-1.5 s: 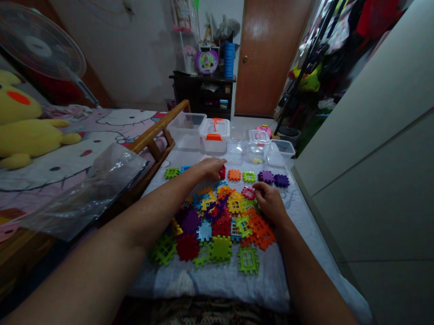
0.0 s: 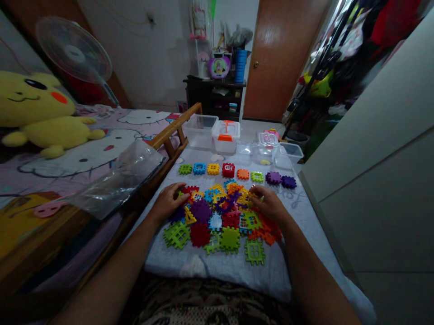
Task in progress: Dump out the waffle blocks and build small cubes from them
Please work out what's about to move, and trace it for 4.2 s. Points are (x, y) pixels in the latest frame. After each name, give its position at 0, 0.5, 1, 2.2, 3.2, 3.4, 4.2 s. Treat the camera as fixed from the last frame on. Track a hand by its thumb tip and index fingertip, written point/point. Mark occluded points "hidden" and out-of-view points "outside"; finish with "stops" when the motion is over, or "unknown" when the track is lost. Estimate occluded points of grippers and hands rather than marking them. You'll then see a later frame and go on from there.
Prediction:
yellow window waffle block: (245, 199) (245, 199) (240, 194) (223, 200) (244, 194) stops
right hand: (251, 198)/(248, 195) (249, 203)/(250, 201) (234, 196)/(232, 191) (223, 209)/(223, 202) (247, 201)/(246, 189) stops

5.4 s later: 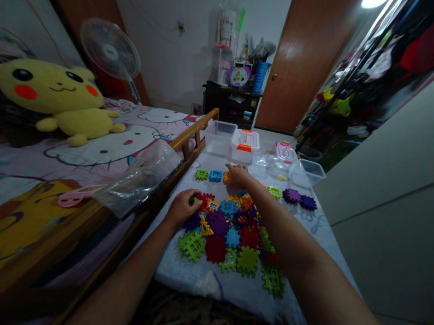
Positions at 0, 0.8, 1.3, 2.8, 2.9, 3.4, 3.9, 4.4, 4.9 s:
left hand: (202, 201)/(202, 194) (202, 201)/(201, 194) (201, 197)/(201, 189) (234, 206)/(236, 205) (235, 205)/(237, 205) (240, 195)/(241, 192) (221, 202)/(227, 202) (231, 215)/(237, 205) (231, 212)/(235, 207)
right hand: (227, 185)/(226, 166) (229, 182)/(228, 163) (248, 225)/(245, 207) (268, 209)/(263, 204) stops

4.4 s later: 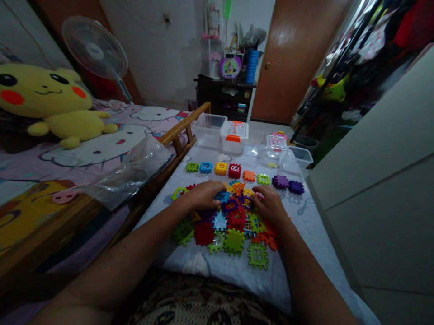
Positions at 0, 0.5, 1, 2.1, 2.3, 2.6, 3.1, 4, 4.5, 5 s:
left hand: (219, 203)/(226, 193) (219, 200)/(224, 196) (223, 200)/(226, 196) (220, 188)/(223, 184) (217, 200)/(225, 186) (216, 203)/(225, 190) (218, 200)/(222, 192) (219, 200)/(224, 189) (215, 198)/(225, 185) (216, 200)/(232, 185)
right hand: (253, 195)/(251, 193) (253, 195)/(250, 193) (254, 195)/(251, 193) (254, 195)/(251, 193) (254, 195)/(250, 193) (254, 194)/(251, 193) (254, 194)/(251, 193) (261, 191)/(259, 189) (274, 190)/(272, 187) (291, 196)/(289, 195)

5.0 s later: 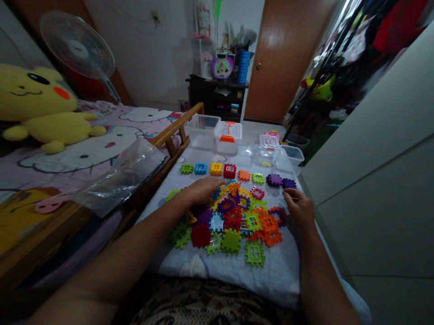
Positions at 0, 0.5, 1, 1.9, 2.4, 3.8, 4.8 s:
blue window waffle block: (216, 193) (209, 180) (205, 166) (205, 167) (203, 166) stops
left hand: (211, 201)/(227, 185) (206, 187)/(218, 168) (201, 172)/(210, 157) (199, 175)/(211, 158) (200, 175)/(210, 153) (176, 195)/(178, 187) (187, 197)/(188, 195)

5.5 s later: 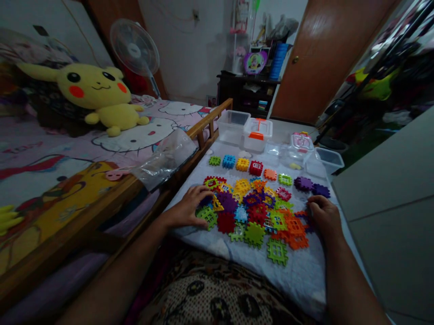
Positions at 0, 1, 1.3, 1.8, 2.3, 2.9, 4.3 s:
green lattice waffle block: (207, 216) (211, 208) (211, 201) (226, 191) stops
left hand: (209, 226)/(215, 197) (212, 218)/(212, 199) (214, 209)/(210, 191) (227, 201)/(223, 183) (207, 216)/(208, 207) (201, 206)/(207, 199) (222, 199)/(237, 189)

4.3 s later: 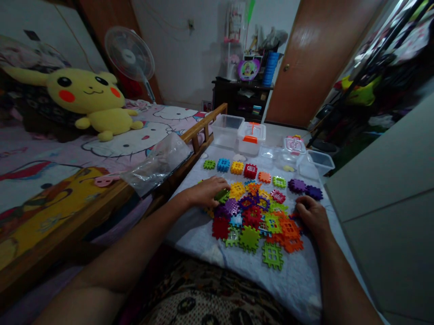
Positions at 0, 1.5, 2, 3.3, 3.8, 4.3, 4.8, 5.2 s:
green lattice waffle block: (222, 196) (211, 161) stops
solid purple waffle block: (232, 207) (232, 207) (232, 207) (222, 207) (239, 207) (248, 203) (234, 207) (265, 198)
solid red waffle block: (220, 227) (220, 227) (220, 227) (220, 227) (229, 245) (233, 243) (216, 196) (222, 197)
left hand: (216, 203)/(231, 193) (208, 170)/(213, 161) (207, 170)/(214, 156) (217, 226)/(218, 192) (231, 257)/(228, 205) (230, 248)/(234, 236) (218, 194)/(215, 195) (225, 194)/(224, 186)
right hand: (298, 205)/(295, 204) (298, 204)/(295, 204) (298, 205)/(296, 203) (224, 218)/(227, 212) (244, 200)/(246, 199) (252, 202)/(251, 200) (234, 213)/(231, 198) (264, 202)/(267, 191)

